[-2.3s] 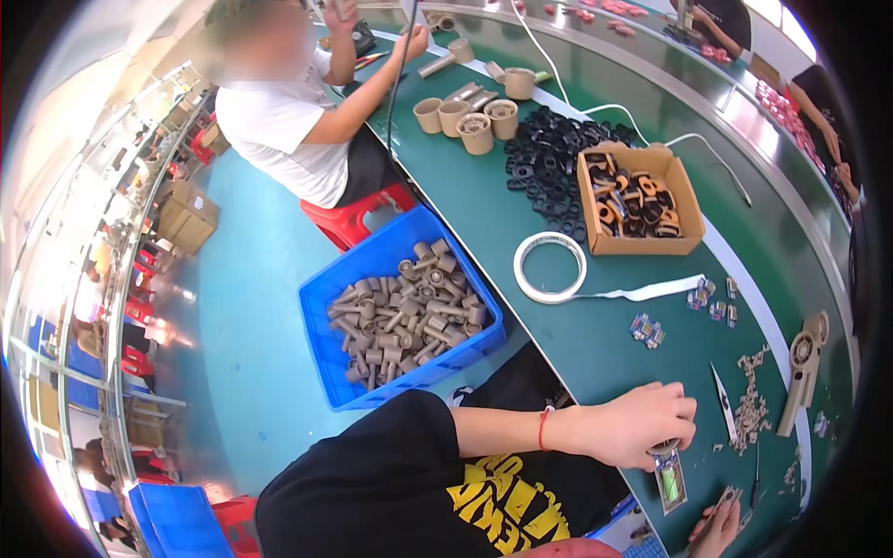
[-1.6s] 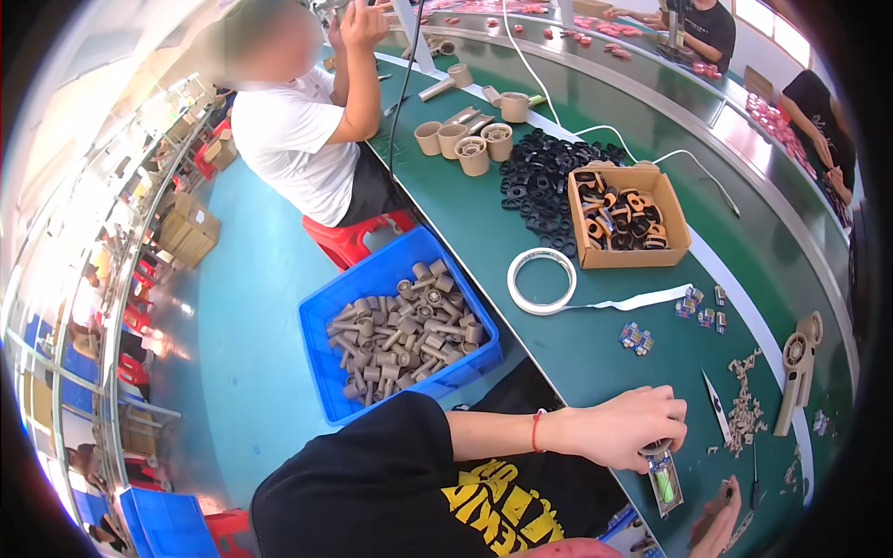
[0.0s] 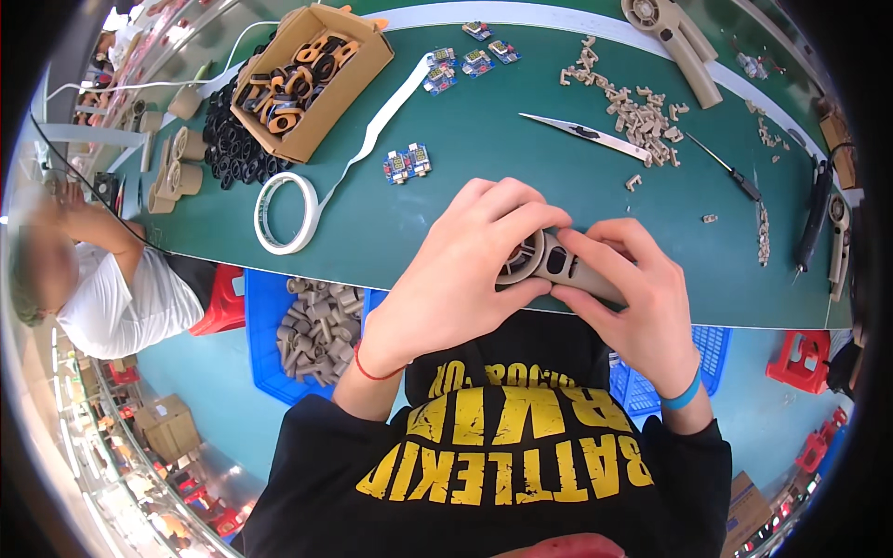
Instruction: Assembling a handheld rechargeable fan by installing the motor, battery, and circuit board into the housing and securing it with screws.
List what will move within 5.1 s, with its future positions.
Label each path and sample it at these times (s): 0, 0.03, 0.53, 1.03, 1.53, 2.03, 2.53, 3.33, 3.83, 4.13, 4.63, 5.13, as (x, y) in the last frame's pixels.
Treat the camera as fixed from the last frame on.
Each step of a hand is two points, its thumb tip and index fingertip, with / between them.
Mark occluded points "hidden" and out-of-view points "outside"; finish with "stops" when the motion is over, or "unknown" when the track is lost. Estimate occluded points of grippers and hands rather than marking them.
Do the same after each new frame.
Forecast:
beige handheld fan body: (547, 261) (546, 262) (546, 241) (563, 252) (567, 243) (561, 253) (555, 237) (542, 222) (514, 194) (446, 197) (412, 195) (428, 203)
beige fan handle cover: (583, 273) (582, 275) (581, 259) (595, 275) (611, 261) (594, 274) (593, 254) (567, 259) (549, 262) (489, 262) (472, 249) (477, 258)
left hand: (538, 280)/(566, 223) (537, 281)/(565, 223) (530, 265)/(556, 208) (556, 280)/(558, 250) (546, 266)/(559, 228) (553, 273)/(559, 236) (552, 273)/(553, 201) (374, 434)/(338, 356) (477, 231)/(381, 134) (446, 231)/(357, 110) (432, 244)/(350, 106) (468, 253)/(359, 109)
right hand: (571, 292)/(568, 239) (569, 294)/(567, 242) (572, 283)/(571, 223) (607, 288)/(604, 235) (414, 393)/(359, 380) (611, 252)/(605, 233) (590, 243)/(590, 229) (584, 259)/(581, 237) (533, 249)/(514, 210) (479, 257)/(464, 195) (454, 281)/(471, 232) (466, 272)/(471, 265)

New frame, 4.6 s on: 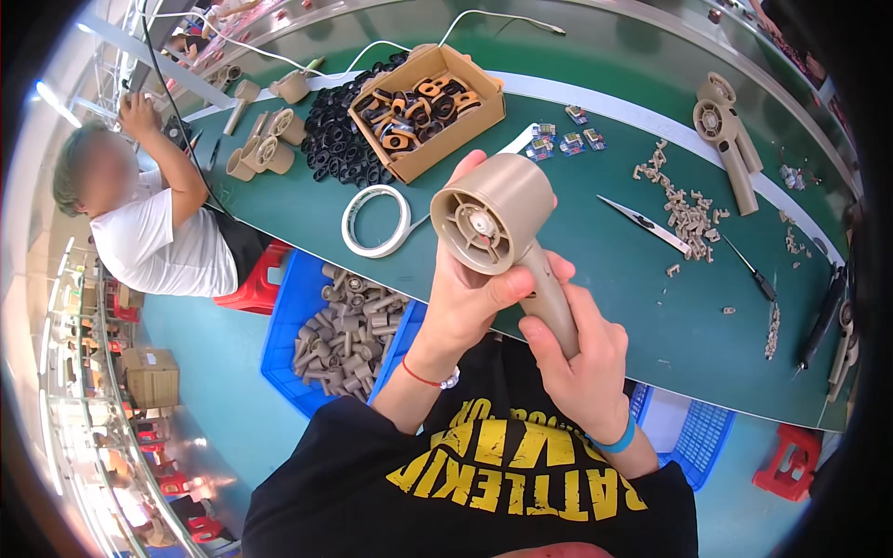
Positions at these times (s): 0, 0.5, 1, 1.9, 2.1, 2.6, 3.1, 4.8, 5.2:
beige handheld fan body: (513, 244) (525, 254) (565, 244) (553, 265) (497, 254) (552, 282) (567, 293) (581, 278) (581, 270)
beige fan handle cover: (548, 299) (551, 305) (575, 313) (561, 319) (516, 314) (530, 304) (544, 311) (558, 298) (560, 291)
black electric screwdriver: (823, 315) (823, 315) (823, 315) (823, 315) (823, 315) (831, 309) (837, 319) hidden (790, 243)
left hand: (535, 283)/(478, 156) (555, 298)/(488, 163) (520, 259)/(448, 131) (574, 326)/(528, 193) (529, 302)/(473, 187) (541, 313)/(543, 236) (555, 313)/(552, 270) (579, 310)/(561, 300) (571, 305)/(549, 282)
right hand: (523, 322)/(546, 286) (539, 316)/(537, 313) (578, 300)/(550, 298) (535, 345)/(557, 283) (613, 356)/(616, 318) (817, 325)/(833, 324) (843, 310)/(838, 308) unknown

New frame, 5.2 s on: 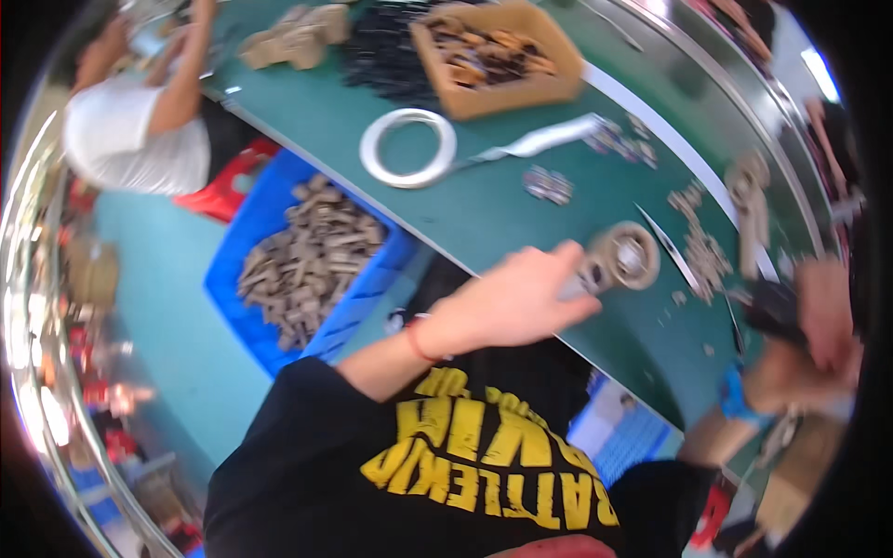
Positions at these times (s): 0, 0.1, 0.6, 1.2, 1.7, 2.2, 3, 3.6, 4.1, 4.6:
beige fan handle cover: (578, 285) (562, 281) (576, 287) (581, 292) (560, 284) (556, 284) (575, 294) (563, 311) (563, 311) hidden
black electric screwdriver: (795, 315) (768, 263) (791, 292) (790, 355) (787, 310) (784, 313) (778, 316) (793, 348) (799, 388) hidden
left hand: (588, 302)/(567, 272) (583, 300)/(562, 275) (594, 307)/(572, 283) (595, 307)/(572, 283) (583, 301)/(566, 275) (583, 296)/(563, 280) (596, 312)/(585, 239) (658, 339)/(672, 323) (653, 326)/(657, 320) (656, 316)/(685, 275)
right hand: (811, 281)/(817, 239) (796, 273)/(807, 204) (813, 288)/(835, 226) (786, 334)/(803, 296) (766, 305)/(775, 258) (753, 316)/(762, 273) (764, 312)/(772, 272) (787, 353)/(805, 310) (834, 382)/(819, 329) (773, 403)/(786, 391)

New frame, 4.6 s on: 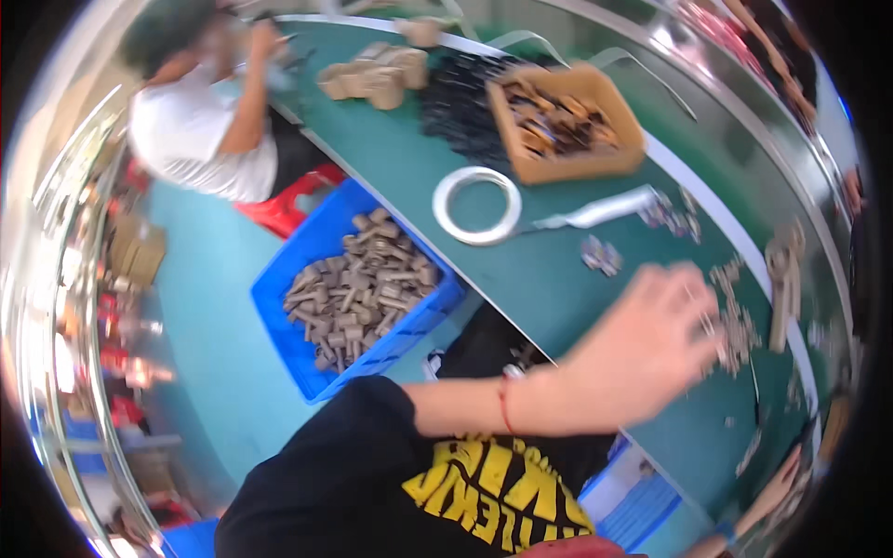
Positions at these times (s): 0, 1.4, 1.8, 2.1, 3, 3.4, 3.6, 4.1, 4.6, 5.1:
beige handheld fan body: hidden (629, 332) (653, 347) (642, 328) (638, 337) (641, 336) (644, 336) (643, 337) (643, 340) (665, 339)
beige fan handle cover: hidden (607, 382) (640, 396) (631, 378) (630, 387) (629, 392) (633, 393) (631, 394) (632, 397) (639, 387)
left hand: (682, 378)/(713, 340) (642, 293)/(640, 276) (658, 310)/(645, 294) (640, 287)/(624, 273) (640, 293)/(626, 287) (643, 294)/(627, 287) (645, 294)/(629, 288) (643, 289)/(631, 288) (637, 289)/(632, 280) (634, 384)/(647, 340)
right hand: (788, 479)/(804, 467) (633, 371)/(648, 355) (656, 394)/(669, 378) (621, 376)/(649, 370) (615, 373)/(647, 362) (635, 373)/(651, 360) (642, 373)/(653, 359) (639, 370)/(648, 359) (648, 361)/(640, 336) (667, 367)/(649, 343)

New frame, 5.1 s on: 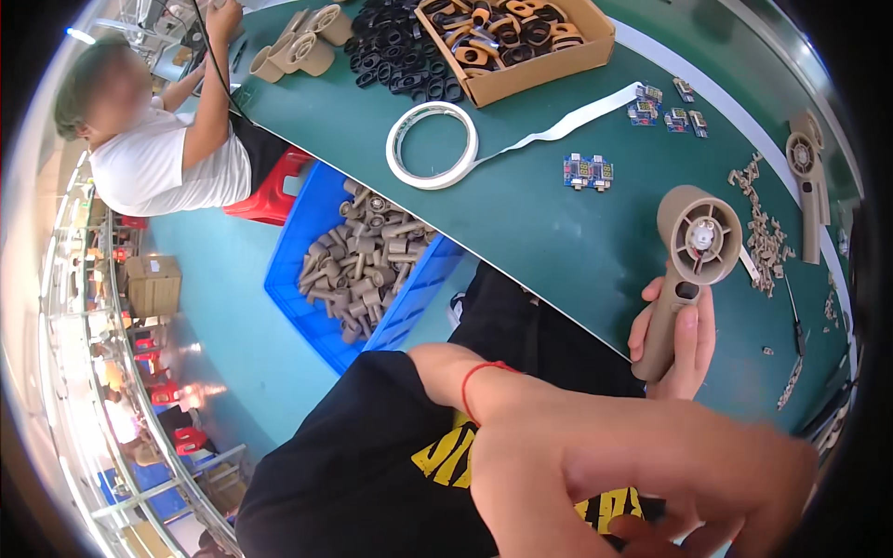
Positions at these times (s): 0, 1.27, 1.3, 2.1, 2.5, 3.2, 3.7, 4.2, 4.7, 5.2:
beige handheld fan body: (689, 269) (698, 267) (697, 265) (692, 260) (693, 258) (702, 260) (703, 261) (709, 274) (689, 270) (690, 274)
beige fan handle cover: (666, 328) (673, 324) (672, 324) (667, 323) (675, 306) (671, 327) (670, 328) (672, 342) (671, 324) (668, 329)
left hand: (657, 350)/(669, 296) (637, 502)/(644, 470) (637, 508)/(644, 476) (416, 104)/(418, 96) (604, 212)/(606, 200) (693, 293)/(670, 267) (689, 301)/(669, 273) (692, 317)/(673, 282) (673, 305)/(667, 267) (657, 304)/(668, 269)
right hand: (696, 305)/(671, 273) (700, 296)/(677, 271) (700, 296)/(676, 271) (701, 292)/(679, 252) (689, 307)/(685, 267) (706, 295)/(686, 259) (710, 297)/(691, 253) (711, 311)/(699, 268) (698, 306)/(676, 262) (678, 310)/(675, 265)

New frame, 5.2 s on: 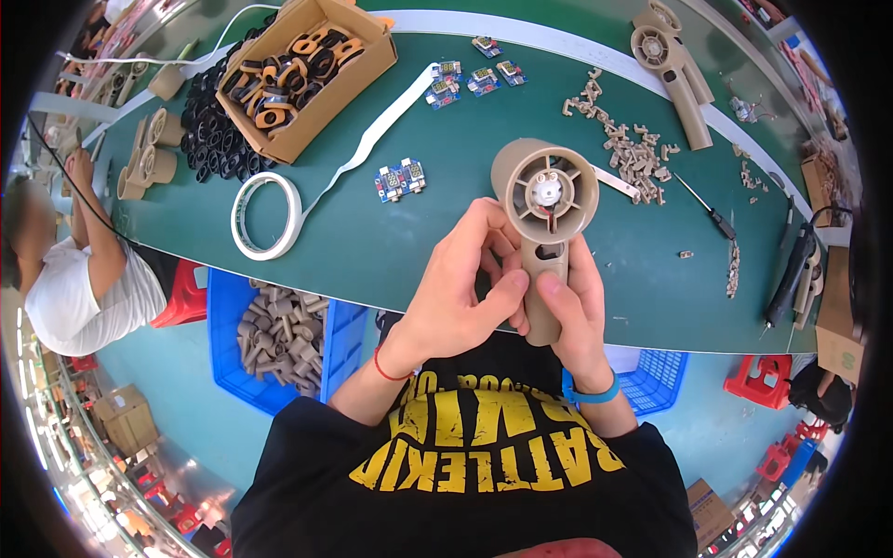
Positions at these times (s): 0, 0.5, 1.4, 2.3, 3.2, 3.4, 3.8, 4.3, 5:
beige handheld fan body: (546, 230) (540, 229) (549, 232) (548, 233) (534, 233) (537, 223) (566, 224) (592, 226) (540, 239)
beige fan handle cover: (544, 293) (543, 290) (546, 291) (546, 292) (534, 293) (534, 285) (557, 293) (575, 294) (544, 297)
left hand: (522, 273)/(520, 236) (518, 267)/(475, 160) (530, 284)/(490, 155) (526, 281)/(486, 154) (524, 266)/(474, 153) (524, 262)/(476, 149) (548, 274)/(514, 161) (552, 286)/(539, 165) (531, 293)/(481, 163)
right hand: (544, 272)/(529, 228) (539, 266)/(524, 226) (541, 272)/(530, 233) (547, 265)/(527, 218) (550, 264)/(516, 233) (548, 257)/(518, 227) (577, 254)/(550, 211) (591, 270)/(573, 221) (530, 277)/(523, 245)

